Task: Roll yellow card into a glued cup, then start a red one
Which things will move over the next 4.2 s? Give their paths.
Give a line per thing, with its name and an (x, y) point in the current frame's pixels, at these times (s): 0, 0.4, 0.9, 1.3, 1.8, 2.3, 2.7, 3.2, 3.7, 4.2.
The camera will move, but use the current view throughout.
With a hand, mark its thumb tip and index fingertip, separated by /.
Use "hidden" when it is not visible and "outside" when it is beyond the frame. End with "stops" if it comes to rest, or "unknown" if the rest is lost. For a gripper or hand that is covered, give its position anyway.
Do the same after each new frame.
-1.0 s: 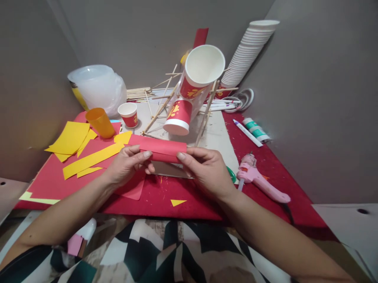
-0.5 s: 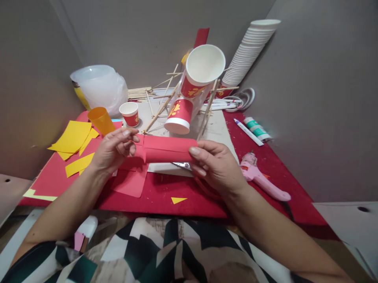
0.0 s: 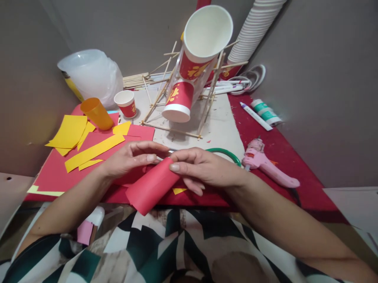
rolled red card tube: (154, 186) (155, 195) (160, 196) (160, 191) (164, 194) (163, 194) (162, 195) (161, 197) (160, 183) (151, 138)
left hand: (158, 159)/(166, 151) (165, 163)/(165, 165) (165, 164)/(161, 166) (162, 160)/(158, 162) (164, 163)/(157, 166) (165, 165)/(163, 164) (164, 167)/(163, 164) (164, 168)/(165, 166) (161, 155)/(158, 158) (135, 129)/(134, 131)
right hand: (168, 168)/(171, 176) (166, 169)/(168, 178) (166, 166)/(168, 175) (170, 164)/(164, 161) (171, 166)/(167, 163) (170, 167)/(167, 164) (170, 167)/(166, 163) (170, 168)/(165, 163) (168, 154)/(167, 150) (175, 148)/(174, 149)

